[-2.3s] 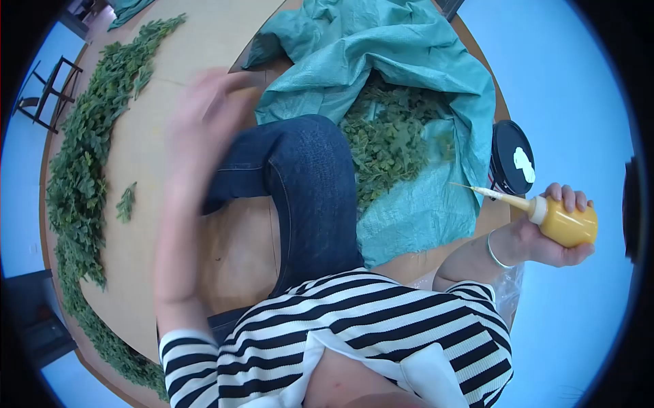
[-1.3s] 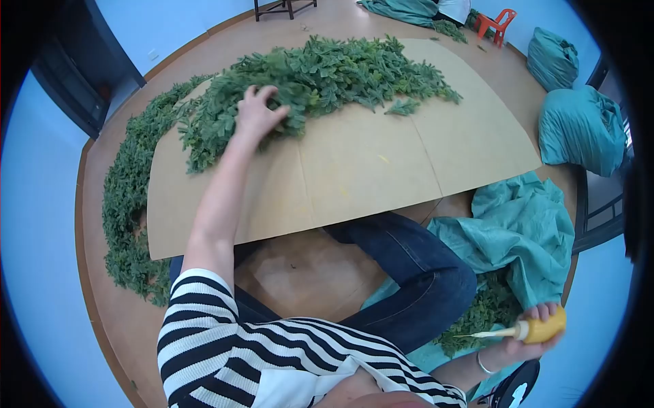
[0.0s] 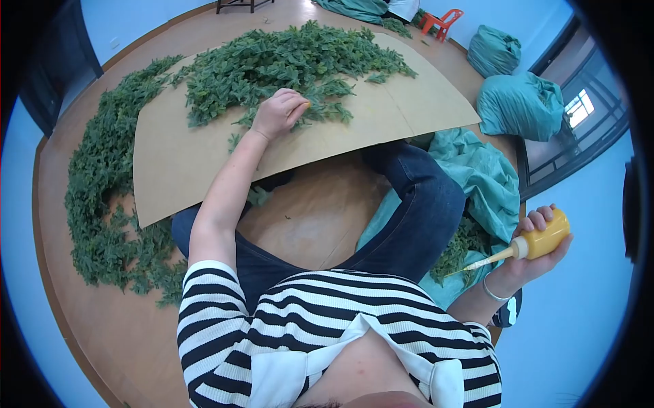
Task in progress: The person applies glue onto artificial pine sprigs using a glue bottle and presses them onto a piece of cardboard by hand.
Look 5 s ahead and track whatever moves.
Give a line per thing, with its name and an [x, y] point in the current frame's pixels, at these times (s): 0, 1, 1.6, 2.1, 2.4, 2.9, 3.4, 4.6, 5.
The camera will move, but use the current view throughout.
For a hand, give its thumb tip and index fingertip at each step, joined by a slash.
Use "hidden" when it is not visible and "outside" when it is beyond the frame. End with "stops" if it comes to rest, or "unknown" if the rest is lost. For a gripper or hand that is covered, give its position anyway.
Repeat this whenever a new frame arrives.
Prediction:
yellow glue bottle: [543, 235] [392, 162] [406, 140] [403, 127] [401, 125] [400, 129] [407, 136] [437, 123] [436, 116]
large cardboard sheet: [301, 117] [301, 117] [304, 121] [305, 117] [306, 125] [312, 124] [315, 127] [296, 131] [296, 131]
bunch of green pine sprigs: [319, 102] [325, 100] [325, 100] [325, 100] [325, 100] [325, 100] [325, 100] [337, 101] [317, 111]
left hand: [306, 106]/[305, 103] [267, 234]/[266, 231] unknown
right hand: [568, 238]/[555, 207] [404, 144]/[381, 145] [421, 129]/[408, 128] [411, 110]/[403, 117] [408, 108]/[400, 116] [409, 111]/[401, 119] [415, 120]/[404, 128] [446, 110]/[429, 110] [447, 104]/[428, 102]

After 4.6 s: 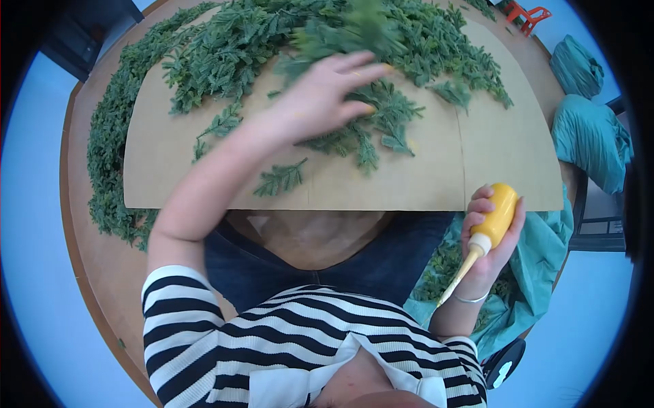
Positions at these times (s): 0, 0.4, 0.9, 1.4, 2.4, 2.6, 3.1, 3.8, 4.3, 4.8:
yellow glue bottle: [495, 216] [499, 203] [467, 210] [384, 176] [416, 157] [426, 149] [553, 341] [520, 243] [388, 170] [402, 147]
bunch of green pine sprigs: [358, 117] [316, 130] stops
green pine sprig: [281, 178] [281, 178] [300, 199] [294, 195] [297, 189] [301, 188] hidden hidden hidden hidden
green pine sprig: hidden [363, 154] [363, 154] [363, 154] [363, 154] [363, 154] [363, 154] [326, 170] [314, 180] [314, 181]
left hand: [365, 104]/[389, 69] [230, 121]/[227, 92] [301, 213]/[293, 195] [292, 209]/[290, 199] [294, 206]/[286, 197] [294, 207]/[286, 200] [431, 269]/[443, 254] [311, 197]/[314, 191] [292, 205]/[294, 197] [293, 205]/[293, 198]
right hand: [519, 200]/[494, 190] [525, 192]/[501, 173] [529, 259]/[511, 147] [440, 191]/[423, 122] [463, 159]/[452, 119] [472, 152]/[463, 119] [552, 379]/[574, 341] [550, 292]/[557, 224] [437, 195]/[444, 124] [445, 151]/[450, 99]

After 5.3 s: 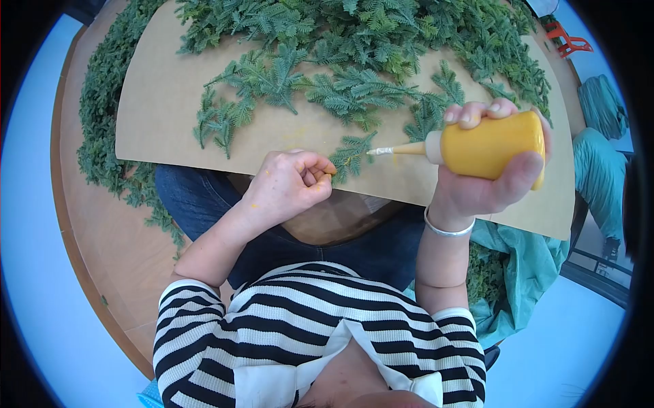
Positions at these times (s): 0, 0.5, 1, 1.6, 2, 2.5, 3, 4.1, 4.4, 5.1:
yellow glue bottle: [488, 147] [504, 148] [498, 128] [603, 301] [575, 271] [559, 255] [536, 214] [549, 198] [554, 193] [564, 272]
green pine sprig: [352, 155] [352, 156] [353, 156] [457, 297] hidden hidden hidden hidden hidden hidden
green pine sprig: [423, 121] [423, 121] [423, 121] [423, 121] [419, 136] [429, 171] [428, 169] [431, 171] [432, 172] [496, 168]
green pine sprig: hidden hidden hidden hidden [433, 125] [433, 125] [433, 125] [433, 125] [433, 125] [428, 160]
left hand: [327, 181]/[326, 171] [326, 181]/[327, 170] [326, 181]/[327, 169] [439, 291]/[457, 282] [413, 135]/[429, 129] [412, 186]/[424, 159] [413, 181]/[420, 158] [414, 183]/[427, 163] [418, 183]/[429, 162] [438, 138]/[444, 102]
right hand: [537, 164]/[543, 116] [557, 163]/[548, 118] [547, 137]/[540, 102] unknown

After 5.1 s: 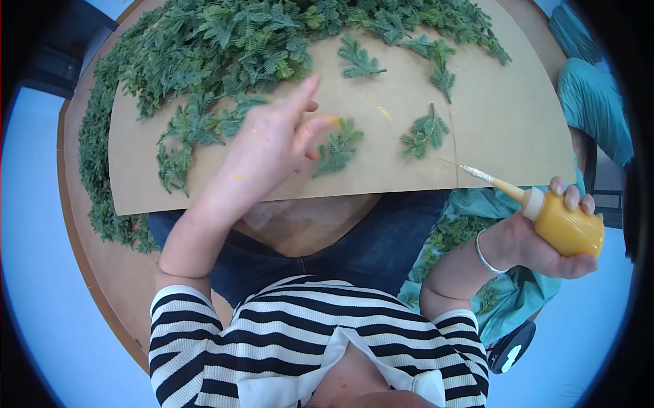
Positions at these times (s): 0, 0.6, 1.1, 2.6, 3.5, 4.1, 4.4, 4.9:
yellow glue bottle: [565, 223] [547, 227] [488, 164] [563, 238] [452, 171] [493, 159] [503, 146] [565, 221]
green pine sprig: [339, 146] [362, 146] [363, 151] [438, 149] stops
green pine sprig: [359, 59] [359, 59] [359, 59] [364, 79] [352, 166] [360, 168] [363, 167] [404, 131]
green pine sprig: hidden hidden hidden [363, 81] [363, 81] [363, 81] [363, 81] [375, 89]
left hand: [322, 121]/[321, 82] [335, 168]/[324, 157] [335, 163]/[324, 156] [343, 65]/[365, 53] [325, 176]/[332, 149] [324, 174]/[350, 156] [326, 174]/[350, 157] [356, 65]/[376, 47]
right hand: [587, 283]/[595, 215] [575, 299]/[592, 213] [545, 220]/[555, 143] [577, 300]/[593, 234] [510, 222]/[530, 135] [547, 192]/[552, 133] [559, 183]/[548, 123] [589, 285]/[592, 218]

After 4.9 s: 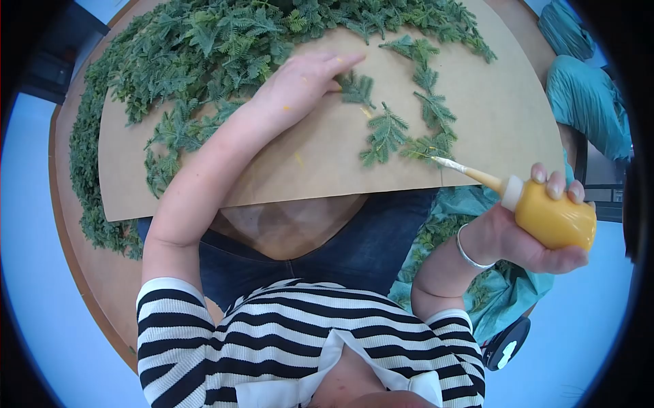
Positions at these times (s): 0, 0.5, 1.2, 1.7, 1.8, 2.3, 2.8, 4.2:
yellow glue bottle: [552, 214] [470, 177] [447, 170] [441, 165] [445, 166] [467, 168] [484, 165] [541, 226]
green pine sprig: [356, 90] [324, 159] [331, 170] [332, 169] [332, 169] [333, 169] [333, 169] hidden
left hand: [336, 67]/[355, 49] [297, 173]/[298, 163] [304, 183]/[298, 171] [303, 186]/[301, 173] [304, 185]/[302, 173] [301, 180]/[301, 171] [302, 179]/[302, 171] [298, 168]/[302, 150]
right hand: [581, 278]/[581, 210] [536, 248]/[546, 151] [508, 219]/[510, 138] [502, 210]/[508, 131] [506, 210]/[512, 132] [522, 209]/[532, 145] [534, 198]/[541, 147] [572, 277]/[576, 211]

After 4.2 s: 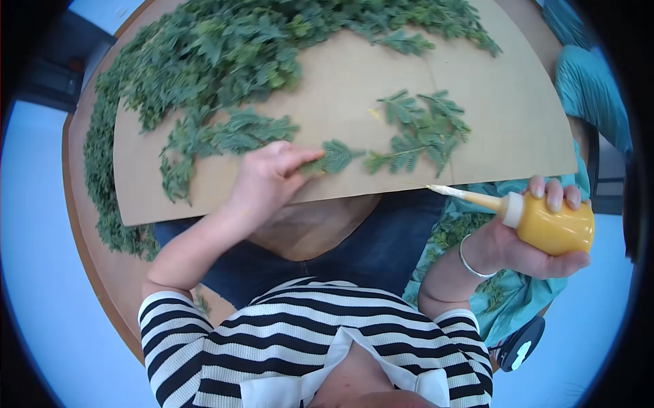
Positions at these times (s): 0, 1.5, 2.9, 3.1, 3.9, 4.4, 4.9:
yellow glue bottle: [551, 222] [429, 134] [461, 117] [472, 112] [556, 202] [524, 183] [379, 120]
green pine sprig: [335, 157] [328, 160] [336, 159] [335, 158] [366, 125] stops
green pine sprig: hidden hidden hidden hidden [282, 32] [285, 154] [291, 140]
left hand: [310, 170]/[313, 152] [310, 182]/[304, 161] [312, 181]/[325, 148] [311, 182]/[324, 150] [261, 55]/[259, 45] [264, 190]/[258, 159] [281, 164]/[276, 147]
right hand: [582, 275]/[586, 206] [491, 172]/[503, 88] [513, 125]/[515, 78] [526, 123]/[518, 80] [590, 266]/[596, 183] [580, 258]/[574, 149] [452, 154]/[456, 51]

